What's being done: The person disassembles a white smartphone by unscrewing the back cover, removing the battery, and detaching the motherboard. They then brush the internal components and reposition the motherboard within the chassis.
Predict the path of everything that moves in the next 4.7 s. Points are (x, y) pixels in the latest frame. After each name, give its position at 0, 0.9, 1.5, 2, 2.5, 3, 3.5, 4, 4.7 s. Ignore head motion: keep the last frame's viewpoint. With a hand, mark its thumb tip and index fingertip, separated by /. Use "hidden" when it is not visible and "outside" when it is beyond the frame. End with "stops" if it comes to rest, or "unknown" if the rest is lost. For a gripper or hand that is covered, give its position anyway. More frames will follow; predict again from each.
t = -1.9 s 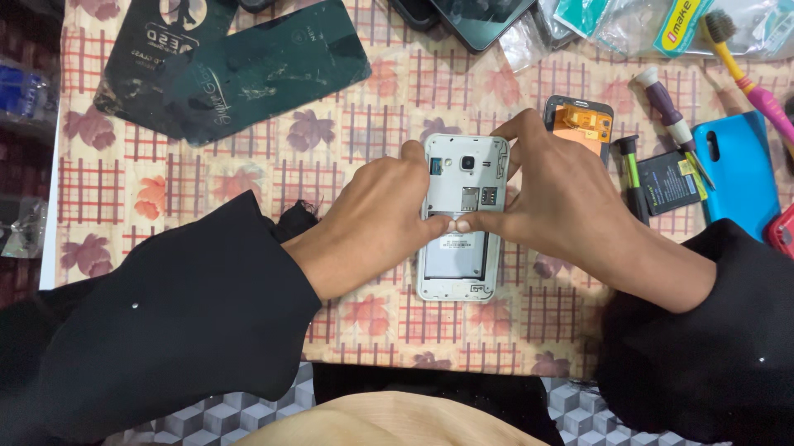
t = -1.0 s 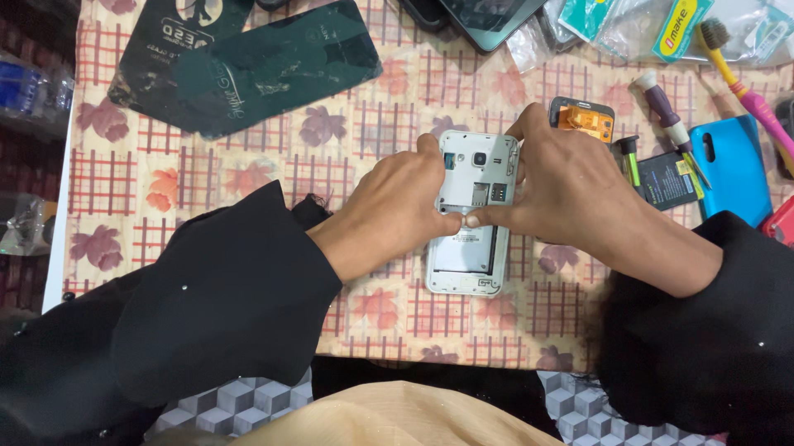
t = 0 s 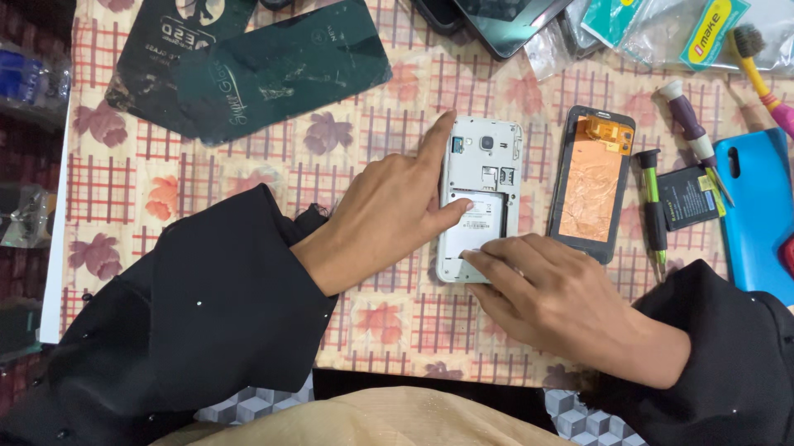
green and black screwdriver: (654, 213) (645, 202) (683, 191) (529, 290) (536, 298) (535, 301) (511, 300) (538, 302) (534, 303)
left hand: (460, 206)/(441, 110) (452, 292)/(448, 239) (433, 252)/(426, 252) (432, 253)/(421, 254) (433, 256)/(425, 253) (433, 257)/(425, 254) (434, 256)/(425, 251) (433, 259)/(432, 246) (441, 272)/(443, 256)
right hand: (480, 292)/(475, 257) (635, 198)/(656, 141) (695, 186)/(701, 161) (551, 332)/(573, 309) (597, 360)/(594, 333) (589, 359)/(585, 334) (544, 357)/(500, 291) (560, 344)/(512, 291) (586, 327)/(506, 309)

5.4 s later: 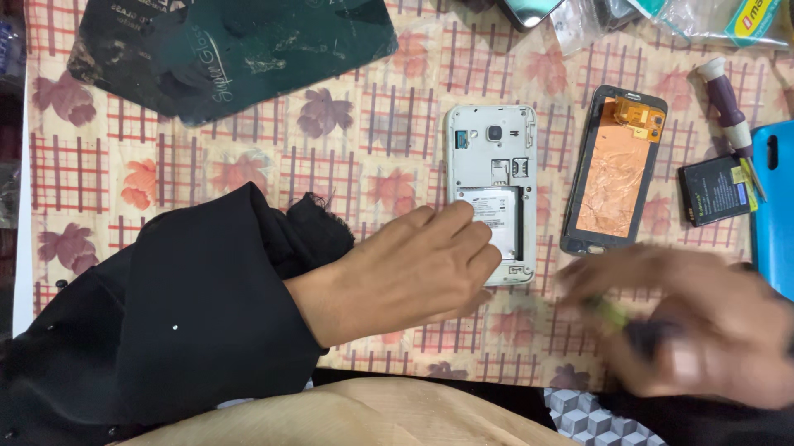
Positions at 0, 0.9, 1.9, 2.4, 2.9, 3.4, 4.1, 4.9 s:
white phone housing frame: (491, 195) (484, 223) (478, 207) (478, 211) (509, 231) (501, 226) (505, 220) (515, 172)
green and black screwdriver: (610, 316) hidden (612, 288) (696, 186) (658, 225) stops
left hand: (473, 287)/(462, 256) (463, 226)/(460, 120) (450, 211)/(434, 119) (452, 210)/(437, 110) (485, 245)/(477, 130) (477, 246)/(463, 132) (471, 237)/(458, 171) (470, 225)/(445, 192)
right hand: (598, 336)/(545, 292) (533, 187)/(522, 160) (590, 268)/(584, 223) (669, 188)/(681, 149) (518, 255)/(562, 127) (504, 240)/(550, 135) (515, 222)/(563, 134) (515, 197)/(607, 74)

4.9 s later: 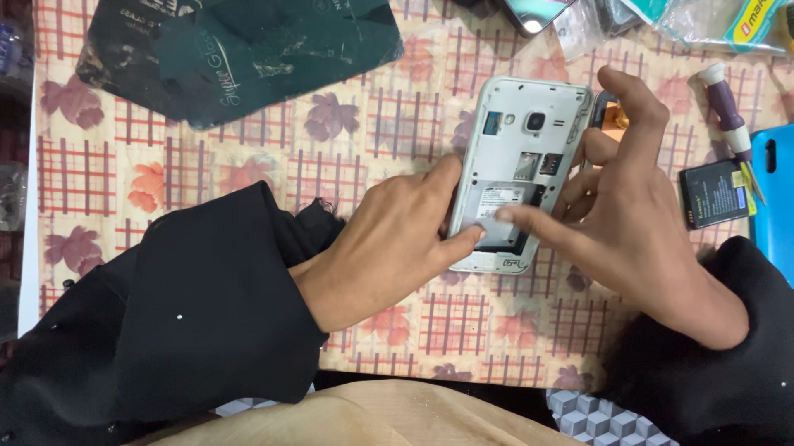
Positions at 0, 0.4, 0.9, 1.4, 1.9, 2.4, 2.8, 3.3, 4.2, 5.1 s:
white phone housing frame: (519, 177) (515, 175) (495, 190) (498, 188) (517, 192) (515, 202) (517, 208) (493, 213) stops
green and black screwdriver: (662, 229) (662, 229) (662, 229) (662, 229) (662, 229) (662, 229) (662, 229) (662, 229) (645, 320) (583, 363)
left hand: (474, 230)/(449, 197) (475, 228)/(456, 191) (469, 243)/(460, 129) (449, 228)/(453, 223) (488, 263)/(480, 242) (495, 258)/(509, 246) (486, 269)/(505, 262) (471, 275)/(469, 271) (480, 280)/(469, 272) (476, 283)/(462, 271)
right hand: (518, 201)/(610, 81) (513, 208)/(594, 83) (515, 207)/(567, 93) (571, 229)/(588, 138) (531, 298)/(526, 235) (528, 287)/(531, 256) (528, 296)/(532, 263) (654, 227)/(659, 206) (615, 324)/(592, 288) (663, 407)/(629, 382)

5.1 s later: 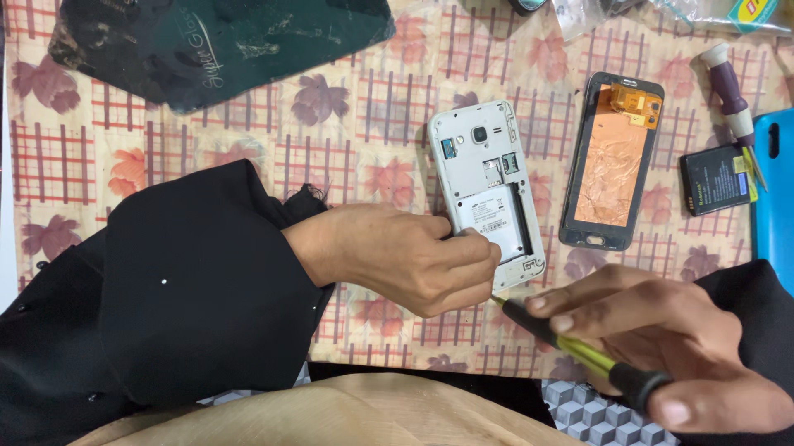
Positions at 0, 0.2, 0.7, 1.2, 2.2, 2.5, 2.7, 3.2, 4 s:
white phone housing frame: (486, 197) (488, 197) (488, 201) (489, 202) (492, 191) (445, 176) (426, 154) (400, 87) (392, 77)
green and black screwdriver: (574, 349) (574, 352) (590, 334) (617, 346) (745, 176) (745, 176) (745, 176) (578, 287) (577, 259)
blue phone motherboard: hidden hidden hidden hidden (501, 196) (494, 230) (469, 253) (479, 248) (479, 248)
black phone chassis with silver plate: hidden hidden hidden hidden (499, 232) (485, 271) (484, 278) (489, 271) (489, 271)
left hand: (471, 271)/(456, 259) (472, 274)/(463, 261) (463, 271)/(444, 265) (462, 276)/(446, 270) (475, 248)/(488, 226) (470, 221)/(471, 197) (477, 202)/(484, 186) (456, 55)/(451, 55) (415, 134)/(444, 39)
right hand: (657, 396)/(623, 371) (647, 401)/(637, 383) (576, 338)/(582, 320) (595, 346)/(576, 312) (549, 293)/(555, 256) (537, 352)/(510, 323) (546, 358)/(521, 329) (566, 270)/(557, 244) (573, 282)/(560, 219)

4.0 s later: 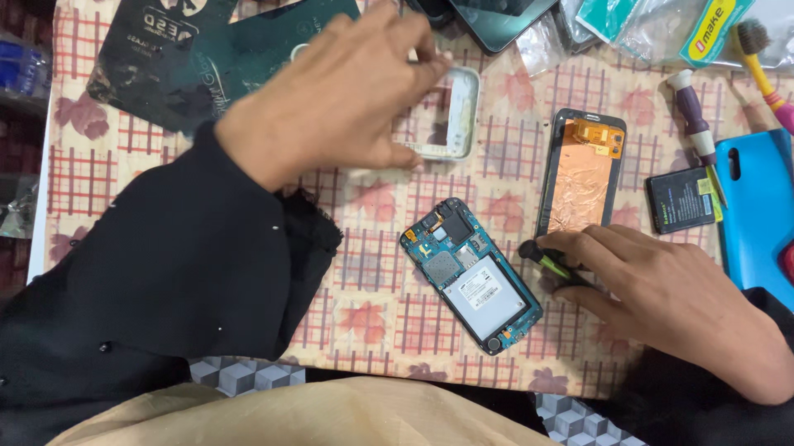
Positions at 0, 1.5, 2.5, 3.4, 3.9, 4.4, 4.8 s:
white phone housing frame: (387, 107) (371, 109) (378, 72) (526, 193) (553, 337) (720, 128) (707, 167)
green and black screwdriver: (562, 271) (566, 274) (699, 188) (712, 187) (627, 221) stops
blue phone motherboard: (454, 249) (454, 249) (454, 249) (454, 249) (454, 249) (474, 247) (491, 228)
black phone chassis with silver plate: (470, 275) (470, 275) (470, 275) (470, 275) (470, 275) (479, 269) (496, 258)
left hand: (409, 157)/(433, 73) (398, 158)/(411, 69) outside/(458, 10) (532, 119)/(573, 123) (517, 273)/(511, 221) (421, 261)/(463, 215) (442, 249)/(482, 197)
right hand: (566, 298)/(551, 237) (562, 291)/(542, 231) (688, 199)/(664, 146) (681, 189)/(716, 150) (646, 314)/(641, 309) (684, 174)/(707, 139) (596, 225)/(631, 175)

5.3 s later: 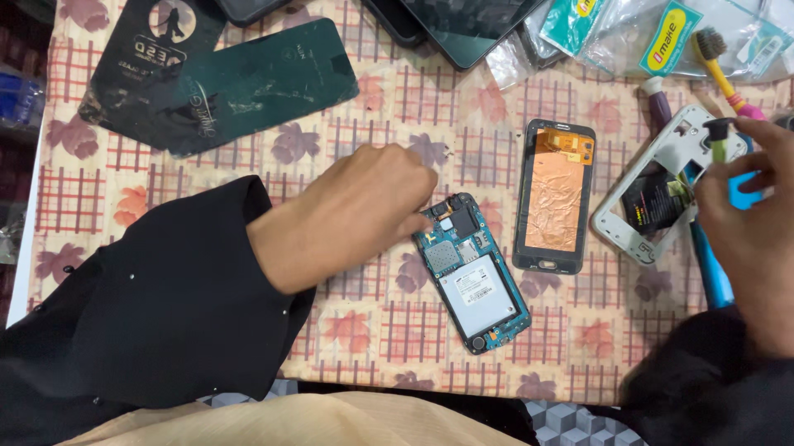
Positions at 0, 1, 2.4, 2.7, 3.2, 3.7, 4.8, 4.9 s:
green and black screwdriver: (721, 167) (624, 211) (521, 258) (696, 176) (576, 309) stops
blue phone motherboard: (459, 244) (450, 249) (470, 244) (480, 235) (491, 215) (491, 242) (697, 253) (690, 217)
left hand: (419, 230)/(400, 207) (430, 213)/(418, 206) (448, 272)/(467, 182) (460, 264)/(471, 175) (473, 227)/(487, 196) (473, 255)/(491, 224) (505, 316)/(538, 239) (483, 330)/(503, 239)
right hand: (709, 168)/(732, 135) (521, 340)/(516, 319) (542, 283)/(549, 233) (675, 192)/(709, 157) (501, 354)/(494, 323) (507, 353)/(508, 326) (686, 278)/(698, 278) (702, 241)/(702, 231)

